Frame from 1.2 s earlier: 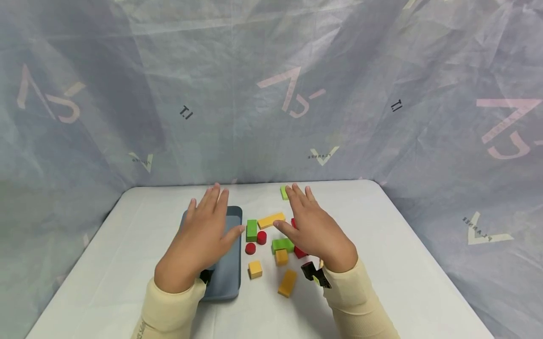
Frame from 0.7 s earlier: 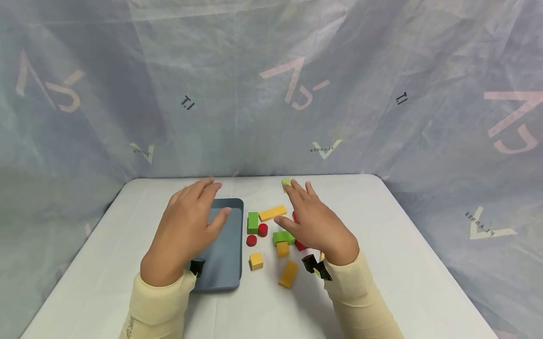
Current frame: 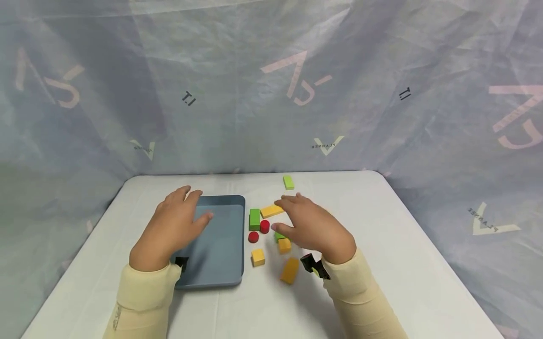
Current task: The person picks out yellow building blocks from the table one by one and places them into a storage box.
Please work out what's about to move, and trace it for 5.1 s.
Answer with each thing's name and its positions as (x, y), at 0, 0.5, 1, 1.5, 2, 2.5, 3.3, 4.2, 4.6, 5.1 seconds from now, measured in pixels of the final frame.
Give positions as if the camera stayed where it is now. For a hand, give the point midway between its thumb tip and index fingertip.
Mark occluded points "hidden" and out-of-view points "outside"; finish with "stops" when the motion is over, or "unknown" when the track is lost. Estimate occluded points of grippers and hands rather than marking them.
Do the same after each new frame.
left hand: (204, 204) (198, 208) (181, 220) (177, 234) (177, 244) (177, 245) (172, 250) stops
right hand: (275, 216) (267, 228) (262, 238) (257, 243) (254, 248) (255, 249) (252, 253) (255, 260) stops

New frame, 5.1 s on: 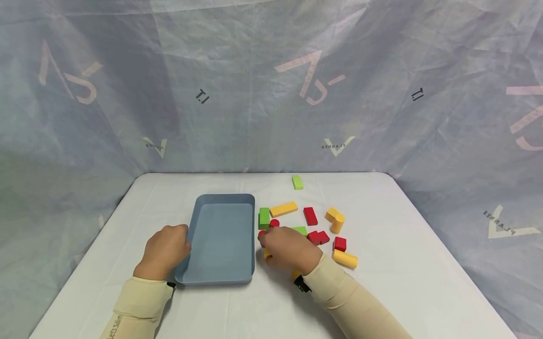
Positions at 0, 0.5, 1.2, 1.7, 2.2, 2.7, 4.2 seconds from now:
small yellow cube block: (267, 254) (266, 248) (257, 240) (251, 241) (242, 241) (237, 243) (230, 249)
right hand: (266, 256) (263, 249) (255, 245) (250, 244) (241, 244) (236, 243) (231, 250)

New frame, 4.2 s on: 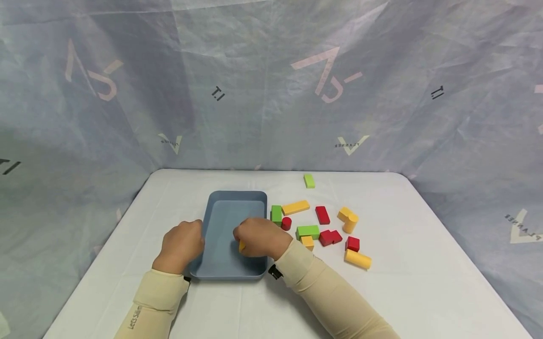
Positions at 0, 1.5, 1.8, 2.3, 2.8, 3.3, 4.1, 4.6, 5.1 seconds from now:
right hand: (244, 247) (249, 238) (257, 227) (272, 214) (277, 210) (279, 208) (285, 206) stops

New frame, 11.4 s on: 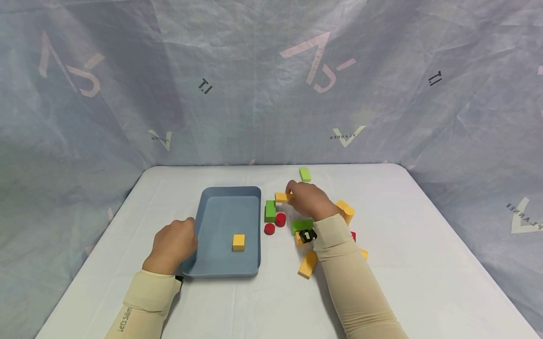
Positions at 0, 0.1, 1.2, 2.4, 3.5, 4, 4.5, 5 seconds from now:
long flat yellow block: (287, 198) (287, 197) (279, 194) (267, 197) (256, 199) (253, 200) (249, 206) (246, 209)
right hand: (288, 199) (288, 198) (281, 196) (270, 200) (260, 204) (259, 205) (258, 211) (256, 213)

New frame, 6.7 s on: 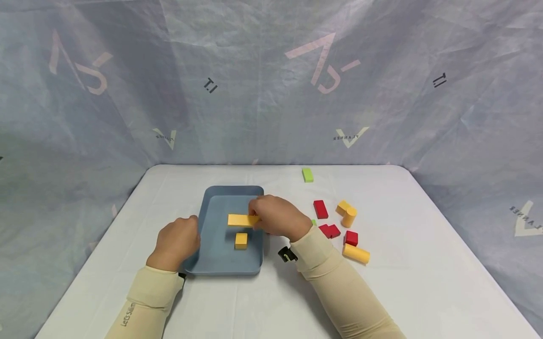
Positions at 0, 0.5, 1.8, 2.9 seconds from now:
long flat yellow block: (243, 220) (242, 233) stops
right hand: (254, 224) (257, 221) (260, 224) (268, 216)

